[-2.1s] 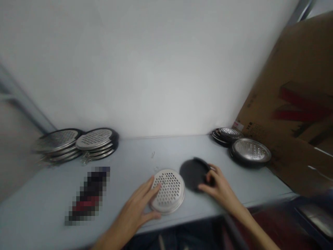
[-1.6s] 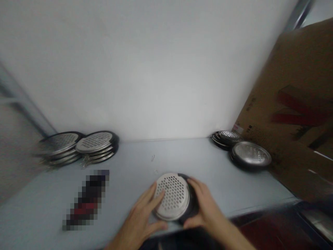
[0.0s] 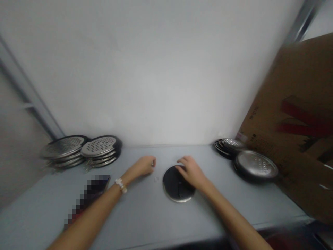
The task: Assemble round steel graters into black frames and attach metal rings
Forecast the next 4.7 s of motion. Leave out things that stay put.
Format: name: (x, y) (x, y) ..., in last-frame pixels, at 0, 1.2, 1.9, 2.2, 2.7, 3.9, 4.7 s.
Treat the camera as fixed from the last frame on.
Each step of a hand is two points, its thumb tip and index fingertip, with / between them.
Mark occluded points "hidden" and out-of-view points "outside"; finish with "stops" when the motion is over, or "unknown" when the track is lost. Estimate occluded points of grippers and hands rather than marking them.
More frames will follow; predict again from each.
small metal ring: (156, 179) (163, 173) (160, 179) (171, 190) (171, 191) (172, 195) (170, 188)
small metal clip: (153, 165) (175, 180) (175, 179) (174, 184) (174, 189) (175, 187) (173, 184)
left hand: (156, 169)/(157, 168) (164, 173)/(164, 179) (162, 178)/(159, 179) (173, 193)/(172, 194) (173, 194)/(172, 198) (169, 197)/(174, 202) (167, 190)/(172, 193)
right hand: (176, 167)/(176, 164) (178, 185)/(175, 186) (175, 182)/(173, 186) (173, 188)/(171, 188) (173, 192)/(174, 197) (172, 190)/(173, 193) (173, 190)/(174, 185)

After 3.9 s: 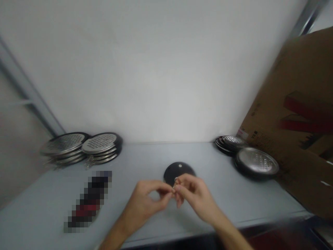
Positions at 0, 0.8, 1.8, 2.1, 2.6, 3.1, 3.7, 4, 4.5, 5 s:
small metal ring: (173, 191) (171, 184) (175, 182) (173, 182) (173, 183) (174, 183) (173, 182) (173, 180) (175, 188) (181, 192)
left hand: (170, 193)/(175, 198) (168, 186)/(173, 189) (173, 185)/(176, 188) (174, 184)/(172, 188) (174, 185)/(172, 180) (174, 187)/(174, 183) (175, 184)/(173, 180) (171, 179)/(172, 183) (171, 185)/(174, 190) (174, 190)/(178, 194)
right hand: (173, 186)/(174, 189) (174, 186)/(175, 181) (176, 180)/(175, 188) (174, 182)/(172, 189) (174, 182)/(168, 188) (178, 180)/(174, 191) (175, 181)/(170, 187) (177, 179)/(172, 184) (175, 191)/(173, 191) (186, 193)/(181, 194)

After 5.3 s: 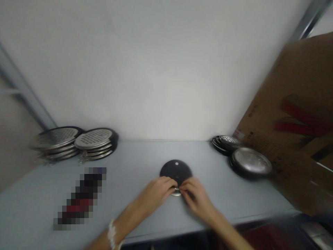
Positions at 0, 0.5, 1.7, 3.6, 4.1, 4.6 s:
round black frame: (250, 172) (250, 172) (250, 172) (250, 172) (251, 169) (224, 180)
perforated steel grater disc: (252, 160) (252, 160) (252, 160) (252, 160) (253, 161) (223, 167)
right hand: (183, 191)/(179, 194) (183, 190)/(180, 195) (185, 190)/(182, 196) (237, 178)/(243, 170) (250, 175)/(257, 172) (225, 188)/(230, 181)

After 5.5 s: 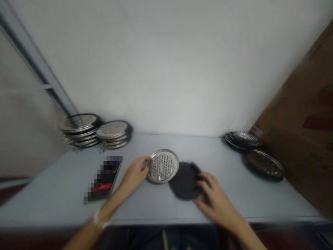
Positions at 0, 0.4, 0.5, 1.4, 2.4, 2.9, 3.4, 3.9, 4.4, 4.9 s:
round black frame: (186, 181) (202, 174) (202, 173) (211, 164) stops
perforated steel grater disc: (162, 166) (158, 163) (159, 163) (164, 164) (181, 175) (164, 155) (151, 162) (145, 171) (138, 160) (152, 164)
round perforated steel grater: hidden hidden hidden hidden (185, 174) (198, 160) (192, 157) (197, 158) (201, 202) (198, 197)
plain round steel tray: hidden hidden hidden (165, 171) (158, 166) stops
left hand: (145, 168)/(151, 161) (160, 173)/(155, 159) (161, 173)/(157, 159) (162, 170)/(159, 157) (179, 192)/(181, 168) (167, 166)/(162, 153) (152, 175)/(147, 159) (145, 181)/(142, 166) (140, 167)/(136, 153) (149, 174)/(152, 158)
right hand: (198, 199)/(196, 187) (205, 190)/(209, 184) (208, 189)/(209, 185) (198, 181)/(195, 170) (198, 170)/(196, 165) (207, 154)/(206, 150) (201, 159)/(194, 154) (206, 158)/(200, 149) (213, 184)/(210, 182) (211, 180)/(208, 176)

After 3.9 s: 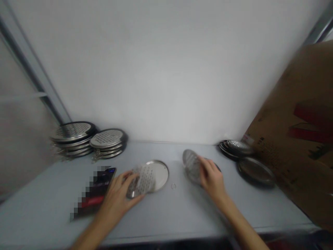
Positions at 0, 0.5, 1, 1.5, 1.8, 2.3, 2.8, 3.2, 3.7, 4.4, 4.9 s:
perforated steel grater disc: (141, 181) (133, 170) (148, 174) (155, 176) (155, 174) (155, 173) (155, 174) (155, 174) (156, 176) (156, 176) (154, 179)
round perforated steel grater: (193, 167) (198, 214) (194, 209) stops
plain round steel tray: (156, 175) (156, 175) (156, 175) (156, 175) (156, 175) (156, 175) (157, 178) (157, 178) (157, 180) (157, 180) (155, 183)
left hand: (140, 192)/(138, 176) (136, 177)/(132, 162) (144, 185)/(148, 167) (151, 181)/(152, 170) (151, 179)/(151, 165) (150, 177)/(152, 165) (152, 184)/(155, 167) (153, 183)/(154, 167) (151, 186)/(153, 163) (151, 186)/(152, 163) (150, 190)/(151, 173)
right hand: (202, 167)/(196, 158) (209, 193)/(206, 192) (207, 190)/(204, 185) (207, 191)/(204, 190) stops

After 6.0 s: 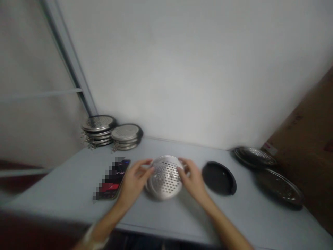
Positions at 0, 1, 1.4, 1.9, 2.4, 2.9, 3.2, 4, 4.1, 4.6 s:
round black frame: (219, 178) (219, 178) (219, 178) (218, 177) (210, 203) (199, 213) (187, 218) (219, 227) (220, 225) (227, 188)
round perforated steel grater: (166, 177) (159, 180) (159, 181) (160, 181) (162, 203) (163, 210) (175, 214) (211, 220) (210, 217) hidden
small metal ring: (183, 185) (183, 185) (183, 185) (183, 185) (183, 185) (183, 185) (183, 185) (188, 181) (188, 181) (191, 179)
left hand: (153, 169)/(152, 163) (151, 198)/(152, 179) (155, 200)/(152, 181) (155, 201)/(152, 181) (151, 229)/(151, 207) (150, 233)/(150, 201) (160, 236)/(164, 203) (189, 199)/(195, 190) (188, 196)/(195, 185) (188, 185)/(192, 184)
right hand: (180, 168)/(177, 162) (167, 167)/(166, 169) (166, 169)/(166, 169) (229, 178)/(228, 176) (222, 229)/(221, 211) (205, 249)/(202, 228) outside/(198, 227) outside/(223, 213) outside/(224, 215) (242, 173)/(237, 178)

